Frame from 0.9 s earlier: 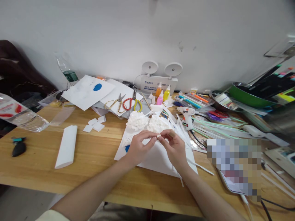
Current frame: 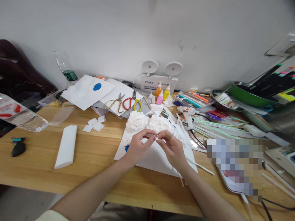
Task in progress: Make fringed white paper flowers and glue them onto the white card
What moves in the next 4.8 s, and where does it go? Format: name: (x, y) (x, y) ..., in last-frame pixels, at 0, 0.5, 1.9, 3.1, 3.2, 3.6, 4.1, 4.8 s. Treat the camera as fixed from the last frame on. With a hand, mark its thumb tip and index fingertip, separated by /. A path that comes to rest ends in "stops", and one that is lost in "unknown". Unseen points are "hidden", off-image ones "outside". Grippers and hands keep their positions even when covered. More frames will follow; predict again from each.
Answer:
left hand: (155, 136)/(157, 136) (157, 136)/(160, 135) (156, 136)/(156, 137) (155, 137)/(156, 142) (155, 137)/(156, 141) (155, 136)/(157, 138) (156, 137)/(158, 137) (157, 137)/(162, 136)
right hand: (158, 139)/(157, 140) (160, 137)/(160, 138) (159, 139)/(158, 140) (158, 139)/(158, 141) (158, 139)/(158, 141) (159, 138)/(158, 140) (159, 137)/(159, 138) (162, 136)/(159, 134)

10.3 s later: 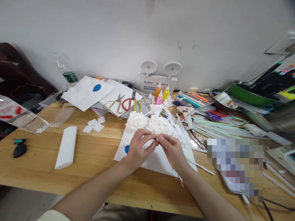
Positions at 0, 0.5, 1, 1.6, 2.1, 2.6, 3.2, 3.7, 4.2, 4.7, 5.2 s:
small white fringed paper flower: (157, 139) (158, 138) (157, 139) (157, 139) (157, 136) (158, 137) (158, 137) (158, 137) (153, 133) (150, 131) (148, 128)
white hot glue gun: (187, 113) (187, 113) (187, 113) (187, 113) (187, 113) (187, 113) (187, 113) (187, 113) (187, 113) (221, 102) (196, 128)
left hand: (156, 141)/(159, 137) (155, 140)/(159, 136) (156, 141)/(160, 136) (155, 141)/(160, 136) (154, 138)/(157, 135) (155, 139)/(158, 135) (157, 140)/(158, 137) (156, 139)/(157, 138) (152, 135)/(153, 135) (150, 132)/(151, 133) (148, 129)/(148, 130)
right hand: (159, 138)/(156, 139) (162, 135)/(157, 140) (159, 138)/(156, 140) (159, 138)/(157, 139) (160, 139)/(157, 135) (160, 138)/(157, 138) (161, 139)/(161, 140) (159, 140)/(160, 140) (184, 120)/(189, 119) (206, 111)/(205, 112) (185, 134)/(180, 136)

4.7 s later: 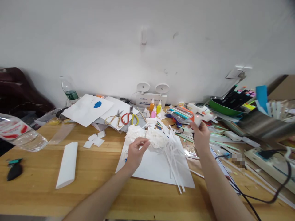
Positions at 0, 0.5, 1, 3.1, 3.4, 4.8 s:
white hot glue gun: (201, 115) (184, 136) (178, 147) stops
right hand: (192, 122)/(191, 123) (177, 142)/(174, 144) (171, 153)/(172, 159) (170, 156)/(172, 161) (170, 157)/(170, 161) (170, 156)/(169, 157)

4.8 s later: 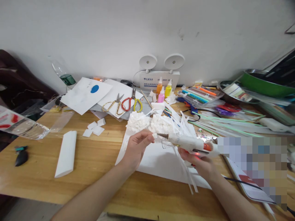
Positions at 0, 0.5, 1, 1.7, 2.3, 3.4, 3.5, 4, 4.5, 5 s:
small white fringed paper flower: (154, 136) (153, 136) (145, 132) (133, 123) (138, 146) stops
white hot glue gun: (191, 144) (202, 125) (191, 106) (193, 109) stops
left hand: (153, 136)/(154, 139) (151, 136)/(153, 139) (145, 134)/(147, 136) (132, 125)/(134, 125) (138, 146)/(141, 147) (136, 146)/(141, 149) (136, 146)/(141, 148) (137, 147)/(142, 149) (140, 143)/(139, 142) (140, 143)/(138, 144)
right hand: (179, 152)/(177, 152) (191, 129)/(190, 128) (187, 111)/(187, 110) (214, 119)/(210, 115) (206, 121)/(200, 119) (210, 120)/(203, 118) stops

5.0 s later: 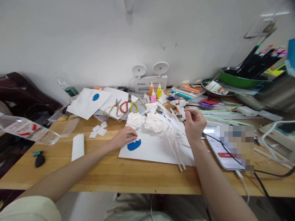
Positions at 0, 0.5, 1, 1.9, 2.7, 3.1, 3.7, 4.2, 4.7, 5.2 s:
small white fringed paper piece: hidden hidden hidden hidden hidden hidden hidden (137, 117) (152, 121) (152, 129)
left hand: (138, 137)/(137, 138) (140, 137)/(138, 137) (139, 138)/(138, 137) (140, 138)/(138, 137) (137, 134)/(137, 138) (133, 133)/(135, 135) (130, 126)/(130, 120) (138, 117)/(139, 117) (152, 123)/(154, 119) (151, 129)/(152, 131)
right hand: (188, 112)/(185, 111) (189, 112)/(184, 111) (188, 112)/(184, 110) (190, 112)/(186, 111) (165, 124)/(168, 128) (169, 123)/(167, 125) (167, 121)/(166, 122) (170, 119)/(168, 120) (150, 127)/(151, 131) (152, 131)/(151, 130)

